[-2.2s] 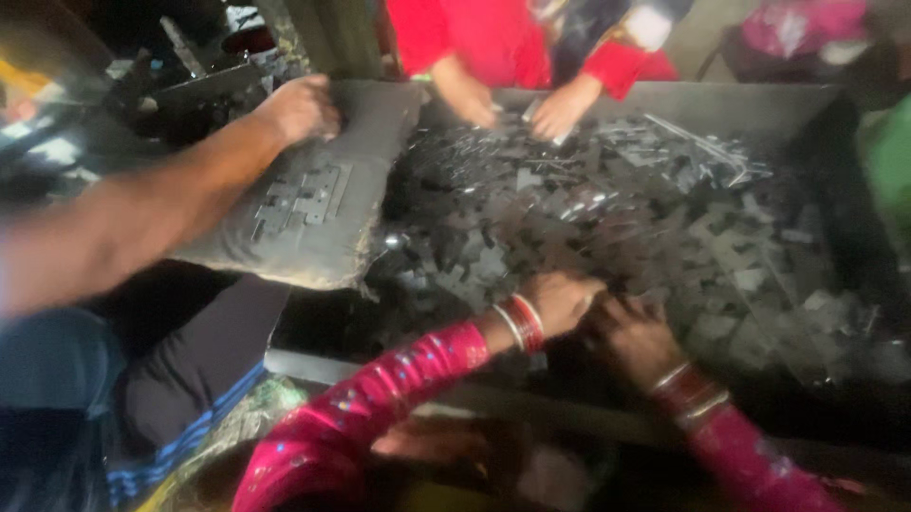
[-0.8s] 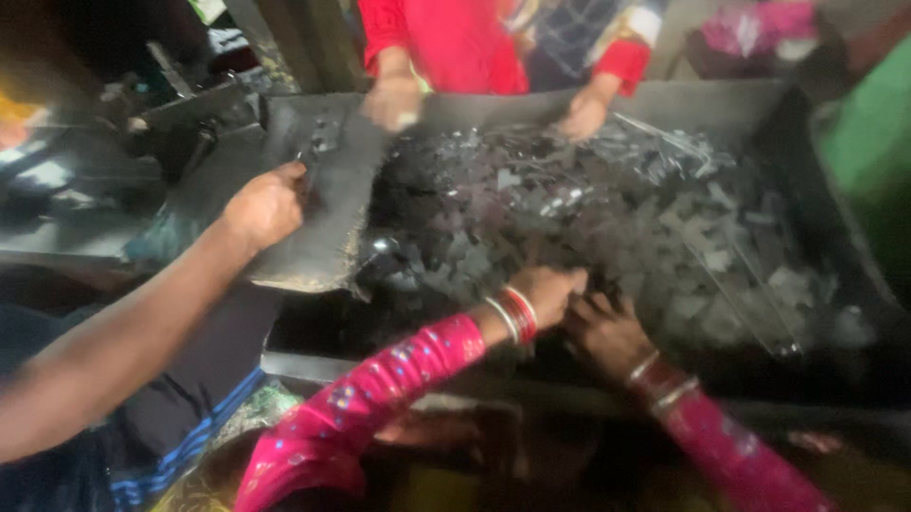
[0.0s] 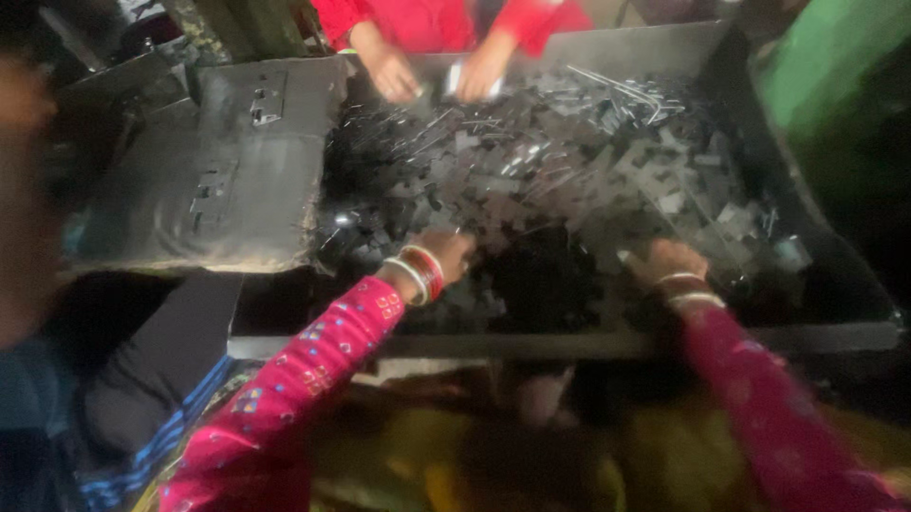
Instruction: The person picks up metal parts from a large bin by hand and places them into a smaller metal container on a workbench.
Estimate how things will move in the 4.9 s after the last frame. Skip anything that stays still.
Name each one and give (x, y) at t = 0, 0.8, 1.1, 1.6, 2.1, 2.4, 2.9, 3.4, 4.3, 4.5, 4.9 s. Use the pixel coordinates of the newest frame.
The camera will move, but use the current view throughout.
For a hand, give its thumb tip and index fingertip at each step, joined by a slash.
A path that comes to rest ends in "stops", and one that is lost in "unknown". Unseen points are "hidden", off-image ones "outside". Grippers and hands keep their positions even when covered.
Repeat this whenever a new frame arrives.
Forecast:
notched steel hinge assembly: hidden hidden hidden (456, 215) (475, 219) (241, 159) (255, 181) (255, 181) (255, 181) hidden hidden
notched steel hinge assembly: hidden hidden hidden hidden hidden hidden hidden hidden hidden (476, 217) (244, 181)
left hand: (462, 262)/(460, 253) (481, 270)/(473, 272) (474, 269)/(475, 261) (463, 207)/(457, 195) (459, 228)/(460, 220) (254, 164)/(250, 159) (462, 259)/(457, 252) (477, 266)/(465, 248) (506, 269)/(503, 264) (470, 234)/(463, 231) (266, 172)/(260, 163)
right hand: (622, 256)/(655, 256) (592, 224)/(594, 223) (551, 261)/(539, 248) (616, 193)/(598, 201) (517, 238)/(529, 243) (616, 253)/(636, 247) (604, 241)/(624, 235) (546, 254)/(544, 244) (516, 232)/(509, 237) (551, 247)/(574, 249) (642, 258)/(661, 256)

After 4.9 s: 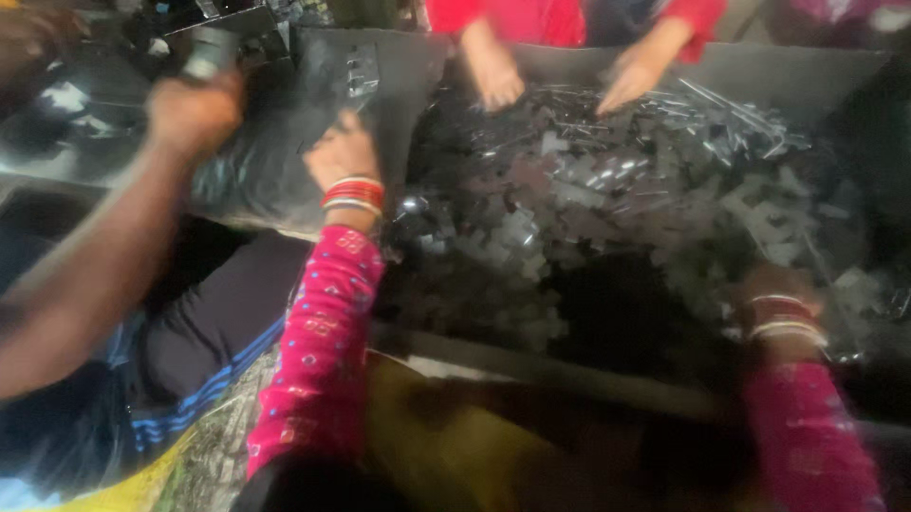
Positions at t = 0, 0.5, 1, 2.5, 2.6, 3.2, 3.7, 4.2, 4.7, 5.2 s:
notched steel hinge assembly: hidden hidden hidden (515, 179) (454, 132) (336, 150) stops
notched steel hinge assembly: hidden hidden hidden hidden hidden hidden hidden (546, 256) (548, 238) (449, 125)
left hand: (349, 133)/(344, 123) (544, 257)/(536, 251) (528, 287)/(519, 273) (520, 209)/(518, 185) (476, 174)/(469, 153) (507, 227)/(506, 231) (545, 292)/(540, 290) (543, 233)/(532, 212) (567, 222)/(555, 212) (463, 167)/(458, 151)
right hand: (730, 286)/(752, 287) (664, 271)/(695, 243) (644, 247)/(654, 238) (687, 257)/(702, 230) (689, 259)/(706, 234) (669, 251)/(686, 240) (833, 195)/(809, 175) (643, 278)/(657, 275) (685, 242)/(660, 242) (653, 268)/(669, 275)

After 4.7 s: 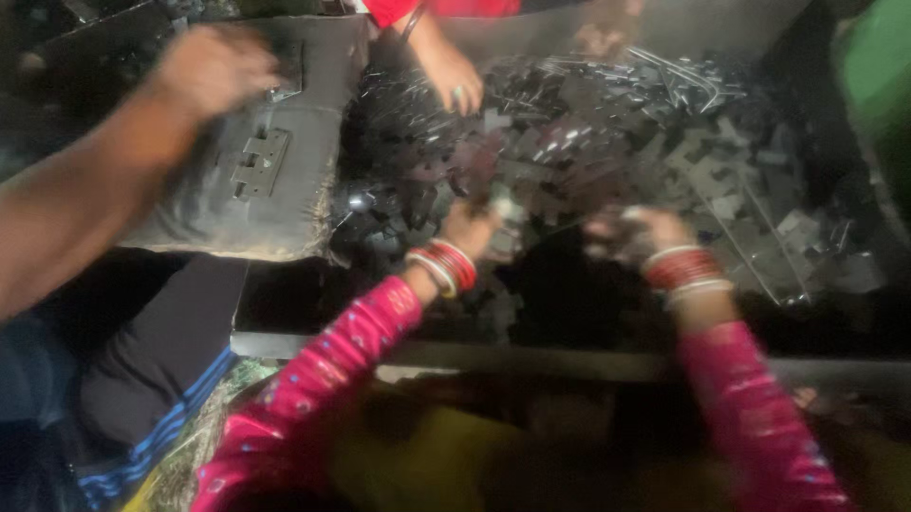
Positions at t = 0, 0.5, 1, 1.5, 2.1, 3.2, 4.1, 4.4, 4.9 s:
U-shaped metal wire tool: (757, 245) (757, 245) (757, 245) (757, 245) (757, 245) hidden (749, 154) (760, 121) outside
notched steel hinge assembly: (501, 223) (383, 120) (255, 108) (268, 148) hidden hidden hidden hidden hidden
notched steel hinge assembly: hidden hidden hidden hidden (507, 234) (349, 86) (258, 141) hidden hidden
left hand: (512, 206)/(501, 197) (400, 163)/(393, 146) (286, 124)/(260, 109) (510, 321)/(500, 316) (511, 225)/(518, 212) (365, 147)/(352, 125) (650, 119)/(661, 88) (512, 168)/(513, 158) (466, 334)/(451, 331)
right hand: (630, 210)/(608, 213) (607, 240)/(623, 244) (626, 255)/(653, 245) (720, 165)/(695, 162) (597, 244)/(606, 233) (715, 224)/(731, 231) (710, 189)/(726, 193) (717, 152)/(734, 142) outside

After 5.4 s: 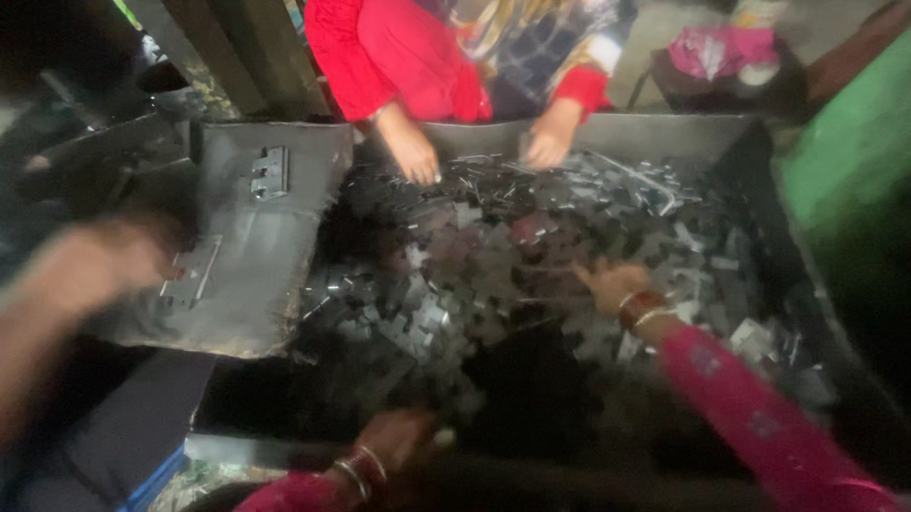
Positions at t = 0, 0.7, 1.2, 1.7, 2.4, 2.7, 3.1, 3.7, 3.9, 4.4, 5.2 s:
U-shaped metal wire tool: (552, 284) (657, 282) (656, 226) (536, 289) (631, 289) (685, 292) (700, 297) (696, 374) (685, 375) (690, 369) (482, 339)
left hand: (448, 439)/(440, 426) (401, 283)/(406, 257) (397, 451)/(390, 437) (408, 443)/(389, 439) (399, 435)/(386, 429) (394, 433)/(380, 425) (396, 420)/(384, 411) (400, 430)/(384, 420) (397, 430)/(396, 412) (401, 436)/(385, 426) (484, 386)/(497, 363)
right hand: (606, 295)/(585, 263) (731, 312)/(702, 274) (711, 265)/(717, 239) (580, 273)/(584, 268) (723, 330)/(697, 305) (747, 345)/(756, 338) (728, 358)/(760, 322) (739, 413)/(756, 407) (731, 417)/(743, 405) (730, 407)/(764, 414) (530, 375)/(518, 356)

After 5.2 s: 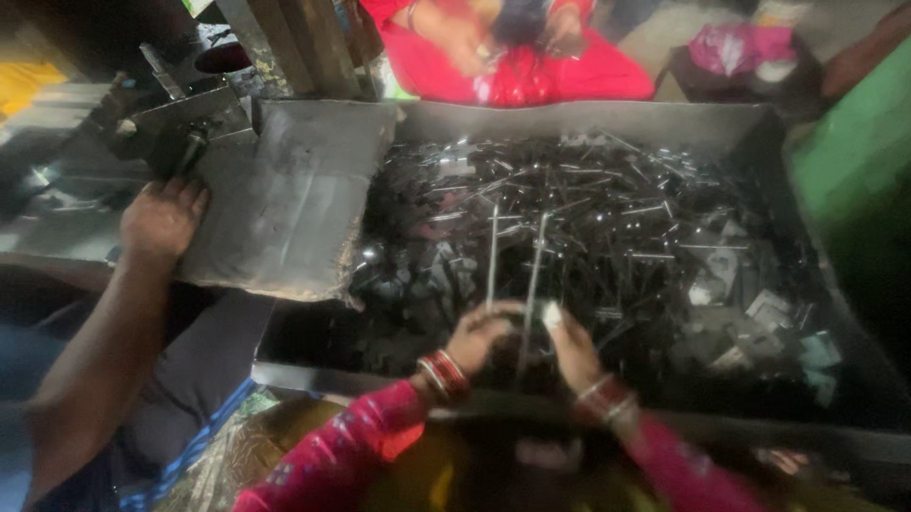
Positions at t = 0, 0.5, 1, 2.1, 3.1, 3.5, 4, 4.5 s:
U-shaped metal wire tool: (515, 282) (452, 261) (485, 221) (491, 218) (462, 252) (445, 270) (419, 297) (450, 297)
left hand: (513, 326)/(524, 309) (440, 260)/(432, 251) (461, 225)/(459, 204) (480, 240)/(475, 221) (439, 254)/(435, 258) (450, 280)/(459, 238) (397, 316)/(398, 270) (467, 323)/(463, 310)
right hand: (553, 320)/(542, 306) (574, 379)/(584, 348) (571, 379)/(588, 359) (575, 384)/(589, 368) (566, 388)/(573, 361) (570, 382)/(579, 354) (565, 385)/(571, 361) (564, 378)/(575, 363)

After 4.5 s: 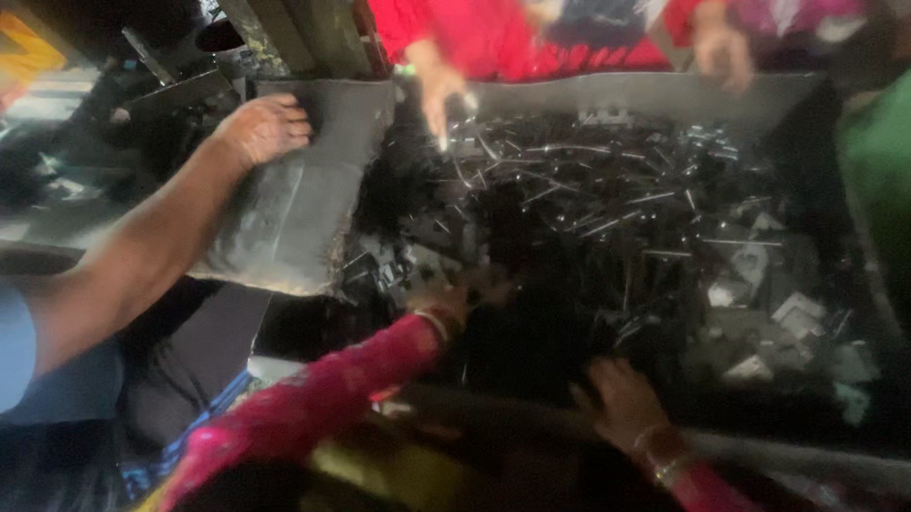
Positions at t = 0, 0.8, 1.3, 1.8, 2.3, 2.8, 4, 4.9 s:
U-shaped metal wire tool: (458, 293) (504, 290) (449, 319) (403, 304) (445, 311) (382, 321) hidden hidden
left hand: (476, 319)/(473, 305) (480, 306)/(473, 299) (400, 346)/(410, 301) (372, 318)/(380, 278) (440, 338)/(439, 303) (339, 328)/(347, 291) (427, 264)/(419, 259) (432, 283)/(424, 258)
right hand: (577, 384)/(591, 367) (580, 387)/(593, 371) (583, 397)/(594, 379) (578, 396)/(588, 379) (576, 397)/(587, 380) (574, 402)/(583, 376) (409, 302)/(423, 243) (427, 300)/(433, 268)

